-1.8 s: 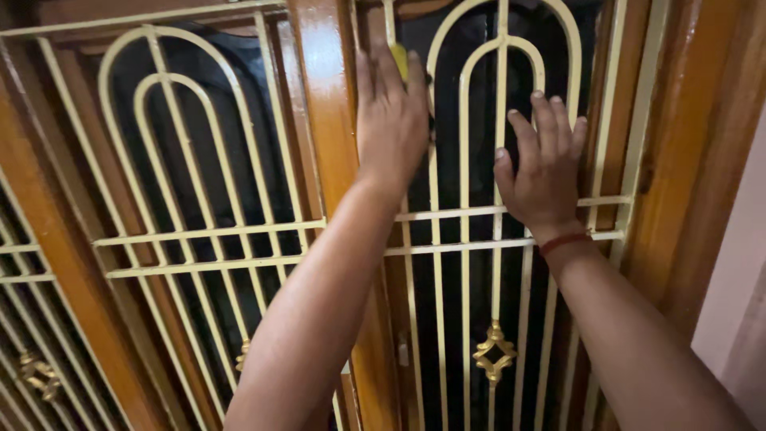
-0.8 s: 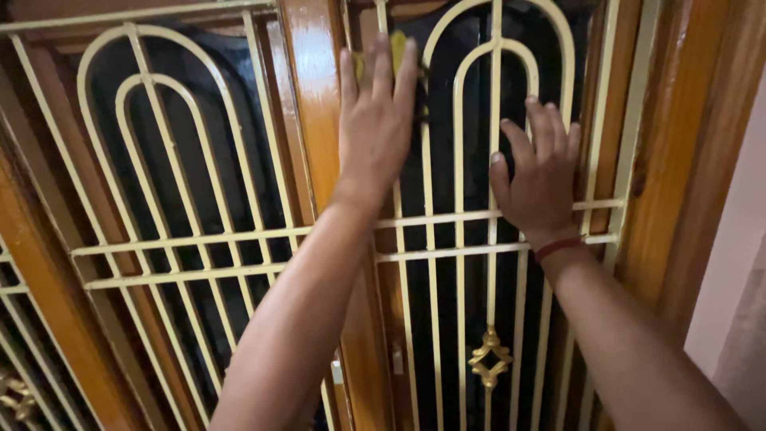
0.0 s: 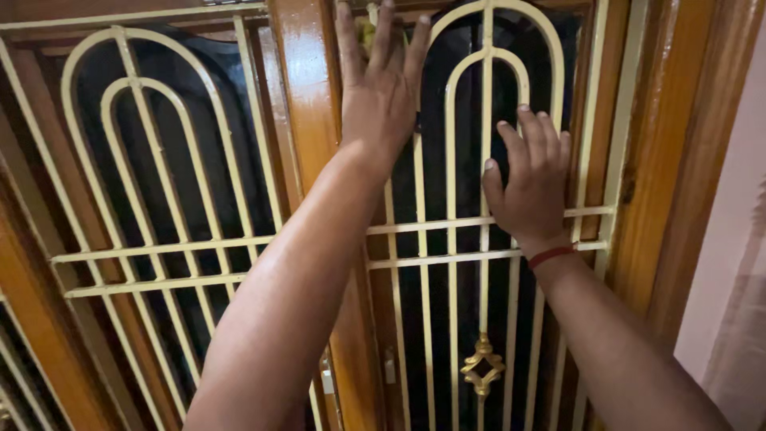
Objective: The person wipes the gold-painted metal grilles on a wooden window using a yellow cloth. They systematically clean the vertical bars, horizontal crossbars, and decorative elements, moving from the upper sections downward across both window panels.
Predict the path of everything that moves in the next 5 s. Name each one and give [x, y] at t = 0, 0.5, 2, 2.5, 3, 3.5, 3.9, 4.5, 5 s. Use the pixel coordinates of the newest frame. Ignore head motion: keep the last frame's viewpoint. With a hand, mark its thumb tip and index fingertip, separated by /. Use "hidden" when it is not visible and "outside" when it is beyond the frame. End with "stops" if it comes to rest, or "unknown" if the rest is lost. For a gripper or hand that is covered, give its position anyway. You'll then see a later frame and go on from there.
yellow cleaning cloth: [371, 38] [384, 107] [374, 73] [390, 170] [389, 107] [390, 193] [395, 137] [396, 209] [390, 125]
left hand: [402, 81]/[425, 16] [405, 144]/[427, 86] [408, 108]/[430, 43] [419, 213]/[434, 157] [407, 141]/[436, 84] [415, 234]/[440, 185] [399, 157]/[436, 108] [411, 249]/[422, 200] [451, 153]/[448, 100]
right hand: [493, 166]/[504, 128] [492, 169]/[505, 129] [493, 170]/[512, 128] stops

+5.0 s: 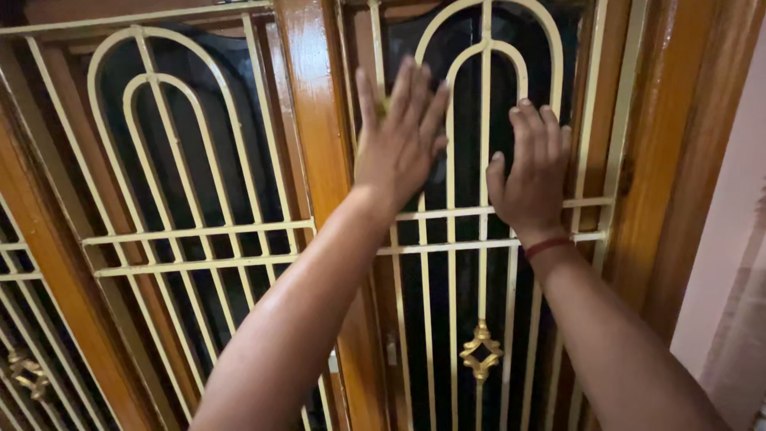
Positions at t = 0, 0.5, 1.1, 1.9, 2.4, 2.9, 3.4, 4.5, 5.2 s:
yellow cleaning cloth: [389, 110] [404, 182] [411, 136] [415, 134] [416, 133] [425, 191] hidden [435, 82] [441, 80]
left hand: [448, 139]/[446, 86] [435, 216]/[440, 170] [445, 164]/[443, 100] [436, 157]/[433, 103] [420, 142]/[442, 94] [441, 212]/[445, 179] [448, 90]/[439, 34] [444, 110]/[445, 53] [428, 95]/[438, 32]
right hand: [498, 158]/[513, 112] [504, 158]/[517, 110] [510, 161]/[519, 113] [506, 160]/[516, 114] [506, 161]/[518, 115] [509, 166]/[517, 121] [512, 164]/[518, 121] [517, 168]/[523, 123] [518, 171]/[520, 127]

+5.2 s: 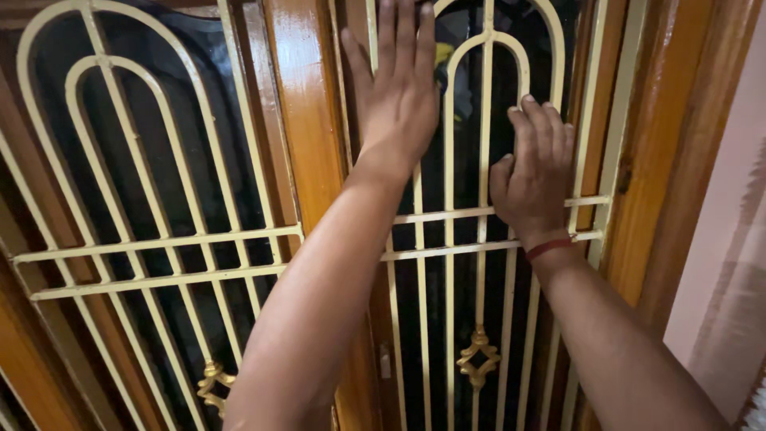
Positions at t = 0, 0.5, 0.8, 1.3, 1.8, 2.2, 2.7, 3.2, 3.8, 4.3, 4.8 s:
yellow cleaning cloth: [429, 62] [428, 170] [430, 196] [477, 299] [479, 294] [481, 286] [433, 230] [417, 198] [506, 193] [453, 220] [468, 197]
left hand: [415, 78]/[426, 8] [432, 192]/[440, 148] [424, 218]/[434, 182] [478, 301]/[462, 253] [473, 232]/[458, 203] [459, 258]/[459, 235] [403, 205]/[389, 166] [400, 193]/[402, 156] [398, 203]/[403, 162] [372, 204]/[379, 167] [377, 204]/[378, 161]
right hand: [510, 158]/[513, 112] [513, 162]/[516, 116] [513, 164]/[517, 120] [512, 182]/[522, 138] [468, 268]/[483, 224] [491, 219]/[504, 207] [438, 231]/[428, 193] [408, 233]/[389, 214] [488, 212]/[474, 195] [450, 246]/[439, 209] [449, 211]/[449, 198]

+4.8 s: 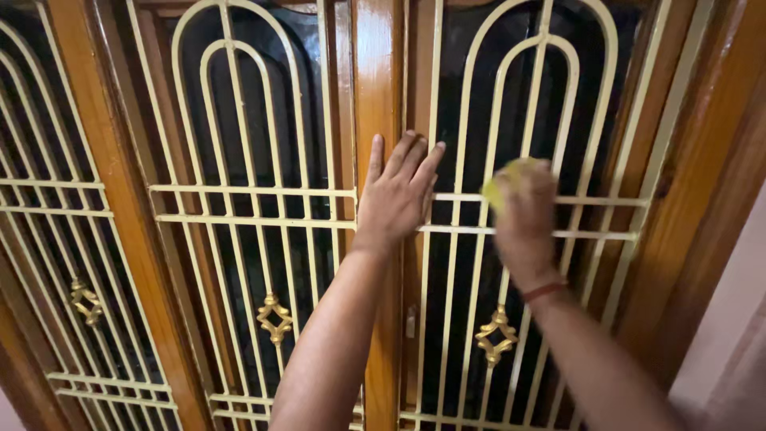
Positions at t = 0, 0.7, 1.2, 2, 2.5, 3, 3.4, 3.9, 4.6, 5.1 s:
yellow cleaning cloth: [512, 182] [618, 197] [483, 183] [628, 195] [467, 182] [464, 213] [555, 228] [485, 221] [584, 218] [509, 222]
left hand: [432, 176]/[437, 139] [451, 186]/[441, 138] [453, 186]/[435, 133] [459, 193]/[445, 139] [451, 182]/[436, 133] [449, 181]/[445, 139] [452, 186]/[448, 145] [451, 183]/[446, 145] [473, 211]/[479, 170] [473, 210]/[476, 168]
right hand: [493, 193]/[495, 180] [607, 203]/[595, 198] [466, 197]/[458, 172] [615, 220]/[609, 195] [434, 208]/[429, 186] [452, 247]/[437, 224] [543, 236]/[539, 217] [472, 238]/[463, 214] [568, 226]/[564, 204] [496, 242]/[487, 219]

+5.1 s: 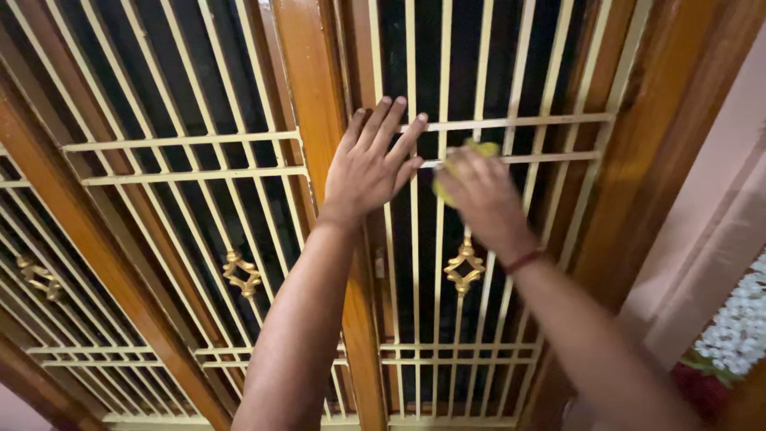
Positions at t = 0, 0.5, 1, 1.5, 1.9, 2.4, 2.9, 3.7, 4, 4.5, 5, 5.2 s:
yellow cleaning cloth: [464, 168] [512, 166] [477, 172] [460, 165] [490, 164] [444, 170] [551, 170] [553, 160] [556, 116] [589, 132] [428, 142] [438, 166]
left hand: [422, 161]/[423, 114] [420, 159]/[420, 112] [415, 161]/[419, 117] [418, 159]/[420, 113] [419, 160]/[419, 115] [417, 158]/[418, 116] [413, 157]/[415, 118] [411, 154]/[414, 115] [412, 154]/[413, 115] [412, 154]/[413, 114] [402, 152]/[408, 107] [407, 153]/[407, 109]
right hand: [452, 190]/[441, 166] [503, 169]/[503, 150] [471, 177]/[457, 161] [443, 169]/[442, 159] [488, 172]/[482, 159] [442, 189]/[433, 156] [550, 172]/[539, 149] [558, 169]/[540, 148] [543, 129]/[563, 105] [586, 122]/[594, 98] [407, 166]/[401, 142] [436, 184]/[418, 169]

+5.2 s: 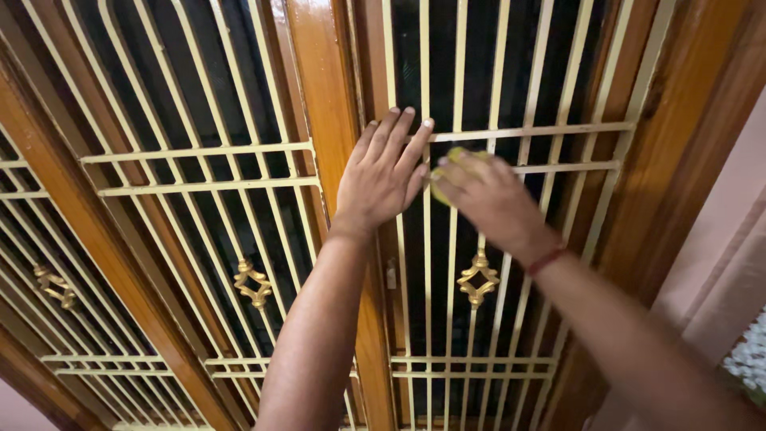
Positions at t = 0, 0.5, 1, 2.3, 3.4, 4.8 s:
yellow cleaning cloth: [457, 175] [552, 164] [486, 174] [594, 38] [590, 96] [523, 2]
right hand: [455, 193]/[437, 178] [551, 176]/[551, 147] [475, 195]/[463, 173] [606, 63]/[605, 19] [601, 118]/[595, 66] outside

